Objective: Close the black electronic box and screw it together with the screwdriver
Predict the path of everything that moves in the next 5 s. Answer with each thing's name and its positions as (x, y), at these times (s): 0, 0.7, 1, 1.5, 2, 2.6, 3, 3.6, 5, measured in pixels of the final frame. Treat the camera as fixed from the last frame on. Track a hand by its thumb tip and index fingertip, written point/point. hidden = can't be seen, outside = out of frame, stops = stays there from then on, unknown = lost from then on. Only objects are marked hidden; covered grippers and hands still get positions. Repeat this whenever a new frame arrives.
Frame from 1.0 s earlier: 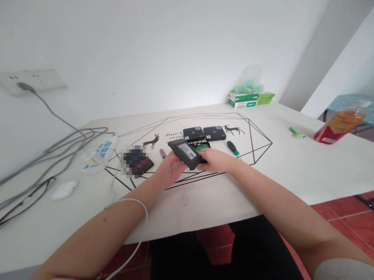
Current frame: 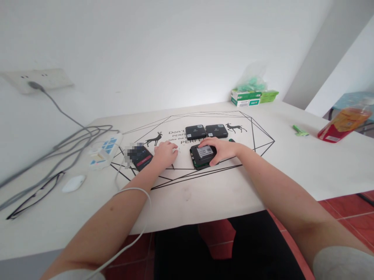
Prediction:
left hand: (175, 149)/(177, 148) (179, 151)/(180, 154) (187, 153)/(187, 154) (193, 154)/(188, 155) (194, 155)/(190, 157) (192, 158)/(190, 159) (191, 155)/(191, 157) (195, 157)/(195, 159) (182, 151)/(190, 150)
right hand: (211, 167)/(199, 149) (205, 171)/(198, 152) (194, 168)/(190, 150) (196, 169)/(192, 148) (194, 166)/(193, 149) (194, 163)/(193, 148) (199, 162)/(197, 143) (212, 162)/(205, 145) (214, 166)/(205, 140)

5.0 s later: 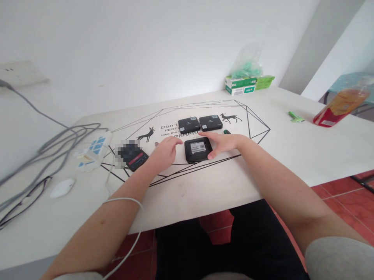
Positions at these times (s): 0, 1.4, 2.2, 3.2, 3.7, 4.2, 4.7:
green and black screwdriver: (227, 132) (227, 132) (227, 132) hidden hidden (231, 138) (206, 124)
left hand: (174, 146)/(183, 145) (174, 142)/(175, 145) (186, 143)/(187, 146) (184, 144)/(185, 147) (183, 144)/(184, 146) (190, 167)/(188, 145) (201, 165)/(195, 143)
right hand: (209, 160)/(199, 133) (177, 140)/(177, 141) (203, 143)/(202, 146) (206, 137)/(203, 140) (210, 133)/(207, 135) (226, 140)/(226, 131) (204, 121)/(205, 101)

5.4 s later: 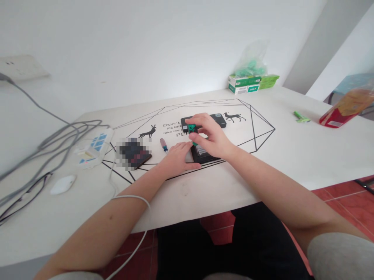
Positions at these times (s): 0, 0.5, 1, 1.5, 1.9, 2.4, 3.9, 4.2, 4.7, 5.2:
green and black screwdriver: (192, 132) (192, 135) (193, 136) (194, 134) (196, 133) (196, 132) (212, 118) (211, 120) (218, 119) (210, 120)
right hand: (191, 133)/(183, 123) (193, 127)/(186, 124) (192, 128)/(188, 125) (187, 135)/(190, 126) (188, 133)/(194, 127) (188, 135)/(191, 126) (208, 118)/(210, 107) (210, 115)/(209, 108) (207, 116)/(212, 111) (207, 116)/(207, 109)

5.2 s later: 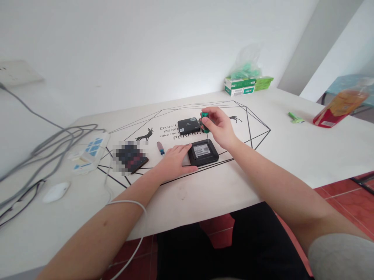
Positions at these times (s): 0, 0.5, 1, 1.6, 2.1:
right hand: (202, 119)/(203, 112) (209, 113)/(203, 111) (204, 117)/(202, 112) (207, 115)/(205, 113) (209, 112)/(207, 113)

